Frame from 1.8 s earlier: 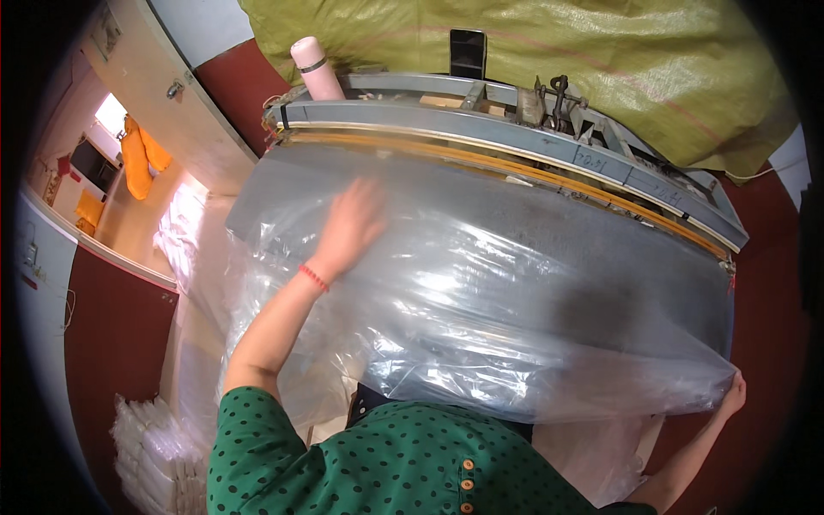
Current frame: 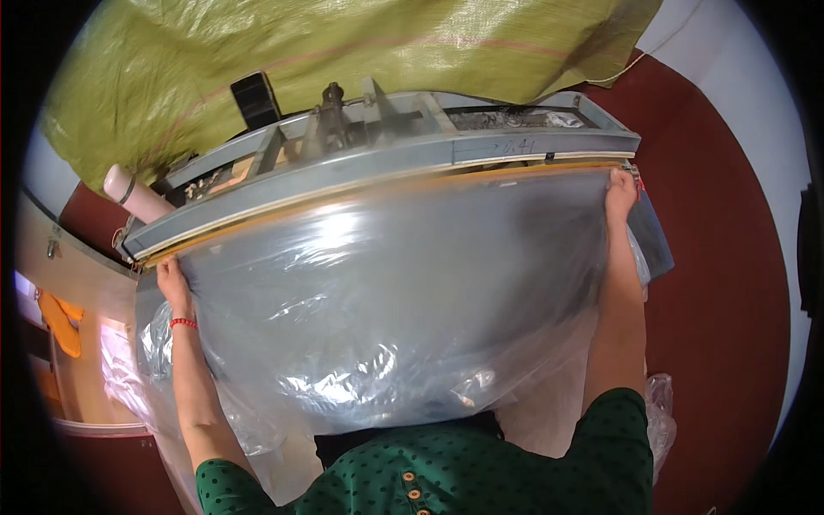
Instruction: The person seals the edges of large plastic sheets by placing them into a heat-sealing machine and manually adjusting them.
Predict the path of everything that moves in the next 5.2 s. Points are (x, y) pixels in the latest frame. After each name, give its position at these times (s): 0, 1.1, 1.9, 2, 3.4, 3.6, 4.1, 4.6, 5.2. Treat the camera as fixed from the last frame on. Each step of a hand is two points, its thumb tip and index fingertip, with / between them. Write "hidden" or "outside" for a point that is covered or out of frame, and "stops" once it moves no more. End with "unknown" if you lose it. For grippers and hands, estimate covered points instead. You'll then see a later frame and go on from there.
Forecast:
large clear plastic sheet: (393, 315) (369, 333) (352, 382) (354, 387) (510, 347) (516, 348) (505, 352) (493, 342) (466, 323)
left hand: (171, 254)/(175, 259) (178, 290)/(181, 287) (201, 414)/(199, 411) (189, 412)/(188, 408) (573, 308)/(572, 281) (547, 309)/(569, 295) (513, 297)/(506, 284) (486, 267)/(477, 264) (307, 207)/(317, 214)
right hand: (612, 170)/(611, 174) (667, 200)/(666, 197) (568, 203)/(568, 201) (629, 207)/(629, 204) (652, 227)/(656, 232) (650, 226)/(654, 230) (650, 224)/(654, 229) (658, 223)/(659, 226) (600, 182)/(597, 189)

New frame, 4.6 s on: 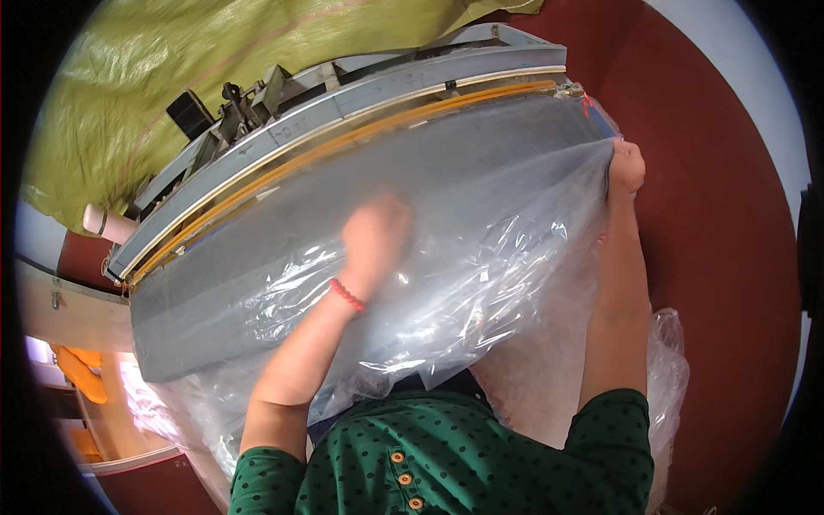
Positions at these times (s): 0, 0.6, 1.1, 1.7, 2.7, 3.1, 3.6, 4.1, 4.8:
large clear plastic sheet: (444, 290) (399, 272) (364, 266) (352, 272) (267, 366) (289, 341) (289, 328) (338, 288) (396, 290)
left hand: (408, 211)/(400, 210) (240, 193)/(250, 197) (217, 211)/(221, 218) (214, 216)/(228, 223) (205, 286)/(191, 307) (187, 383)/(190, 376) (154, 319)/(142, 316) (156, 259)/(158, 257) (434, 394)/(443, 388)
right hand: (618, 140)/(621, 143) (524, 102)/(524, 110) (450, 103)/(461, 108) (465, 113)/(467, 119) (214, 288)/(213, 282) (430, 112)/(433, 103) (616, 136)/(622, 143) (603, 141)/(603, 139) (593, 134)/(600, 144)

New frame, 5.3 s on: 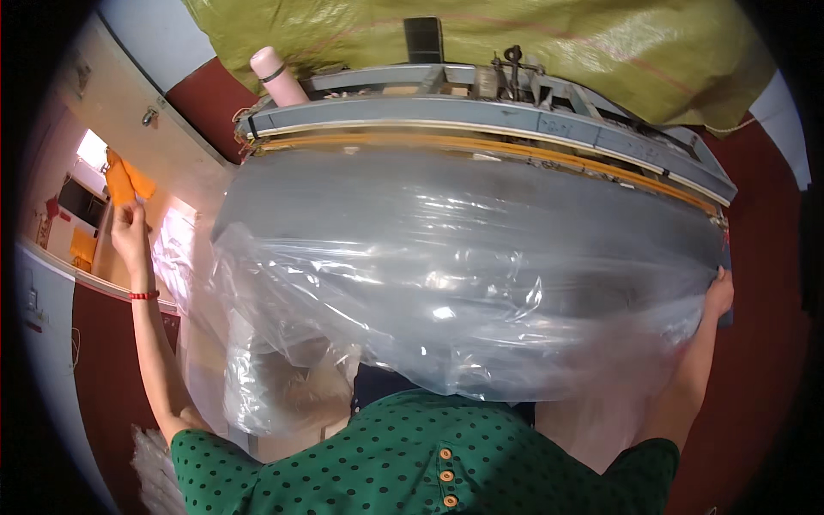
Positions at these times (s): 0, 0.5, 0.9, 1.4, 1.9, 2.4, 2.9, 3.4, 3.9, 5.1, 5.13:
large clear plastic sheet: (438, 296) (434, 277) (444, 277) (443, 283) (459, 281) (501, 257) (501, 260) (448, 255) (466, 277) stops
left hand: (136, 198)/(142, 206) (216, 176)/(217, 173) (326, 221)/(321, 189) (340, 189)/(328, 182) (326, 169)/(327, 171) (285, 146)/(286, 153) (273, 153)/(277, 152) (243, 171)/(237, 168) (281, 283)/(282, 267) (364, 203)/(360, 169) (368, 209)/(364, 174)
right hand: (723, 266)/(722, 274) (724, 269)/(725, 276) (725, 270)/(727, 276) (750, 289)/(743, 285) (757, 293)/(748, 290) (701, 202)/(698, 209) (714, 216)/(713, 218) (530, 142)/(535, 135) (669, 244)/(671, 249) (697, 293)/(698, 299) (698, 296)/(699, 302)

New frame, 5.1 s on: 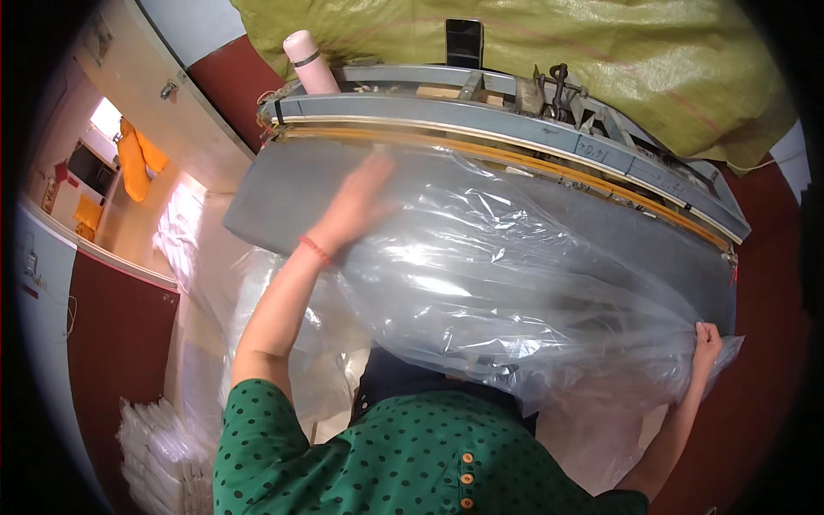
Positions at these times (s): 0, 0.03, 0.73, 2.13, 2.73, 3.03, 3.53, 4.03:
large clear plastic sheet: (489, 290) (490, 291) (484, 307) (496, 263) (473, 305) (438, 335) (358, 273) (412, 260)
left hand: (390, 203)/(389, 168) (395, 211)/(393, 174) (385, 179)/(375, 166) (334, 148)/(346, 162) (421, 199)/(410, 203) (434, 247)/(426, 244) (195, 210)/(193, 206) (287, 173)/(269, 161)
right hand: (701, 324)/(701, 330) (702, 327)/(702, 333) (713, 339)/(711, 346) (702, 252)/(699, 256) (672, 292)/(679, 281) (464, 201)/(460, 185) (711, 252)/(710, 248) (724, 296)/(727, 303)

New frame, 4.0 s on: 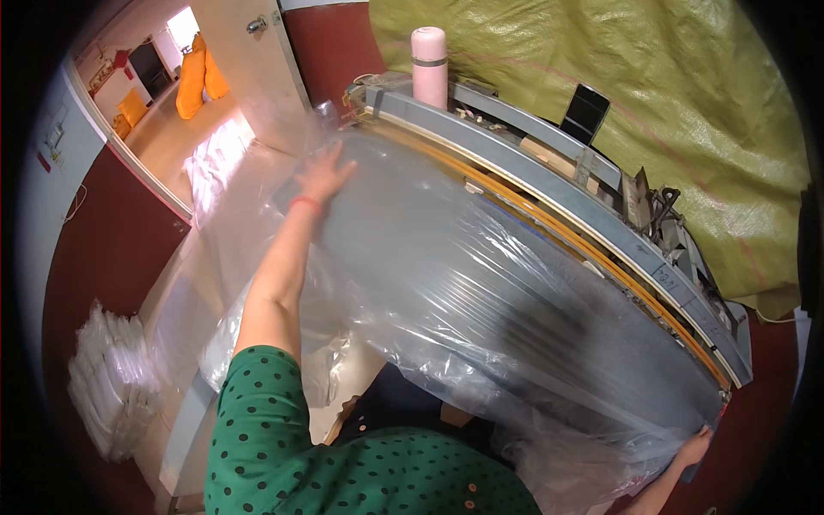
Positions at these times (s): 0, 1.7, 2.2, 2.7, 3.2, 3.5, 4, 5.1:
large clear plastic sheet: (457, 309) (344, 386) (399, 411) (544, 383) (598, 435) (603, 441) (597, 443) (515, 372)
left hand: (358, 167)/(341, 145) (320, 367)/(327, 337) (93, 255)/(76, 238) (266, 289)/(273, 278) (669, 391)/(677, 370) (681, 386)/(677, 388) (626, 404)/(623, 400) (264, 94)/(262, 91)
right hand: (706, 426)/(705, 432) (595, 380)/(582, 383) (734, 323)/(739, 312) (659, 417)/(669, 402) (641, 457)/(651, 449) (653, 454)/(695, 416) (689, 405)/(688, 405) (701, 430)/(699, 438)

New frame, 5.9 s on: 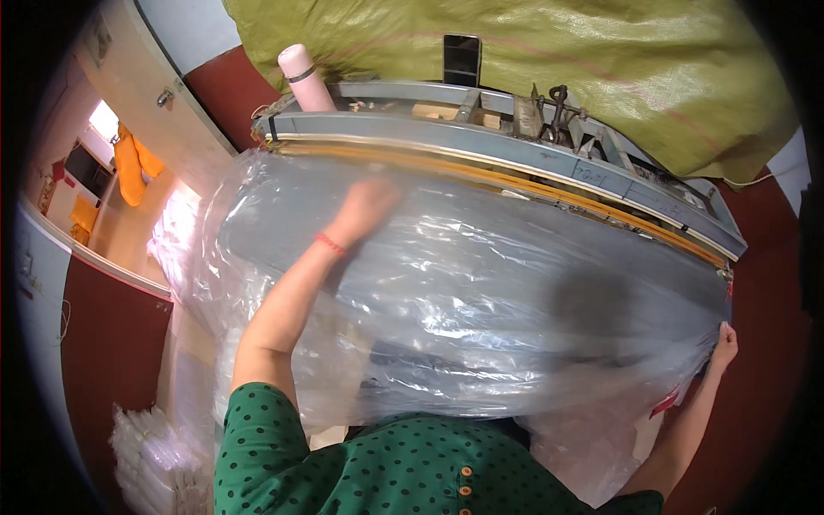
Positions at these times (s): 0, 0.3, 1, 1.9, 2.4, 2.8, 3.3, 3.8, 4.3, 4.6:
large clear plastic sheet: (451, 315) (458, 321) (501, 296) (492, 302) (427, 295) (457, 328) (461, 325) (460, 322) (461, 320) (462, 313)
left hand: (398, 196)/(396, 188) (388, 205)/(388, 175) (322, 147)/(327, 155) (330, 151)/(329, 152) (267, 195)/(264, 192) (348, 294)/(336, 254) (335, 239)/(320, 204) (339, 217)/(327, 193) (337, 193)/(328, 193) (345, 185)/(340, 188)
right hand: (725, 323)/(722, 325) (754, 361)/(752, 356) (706, 254)/(705, 257) (711, 254)/(705, 256) (527, 234)/(534, 231) (692, 304)/(694, 313) (696, 314)/(698, 325) stops

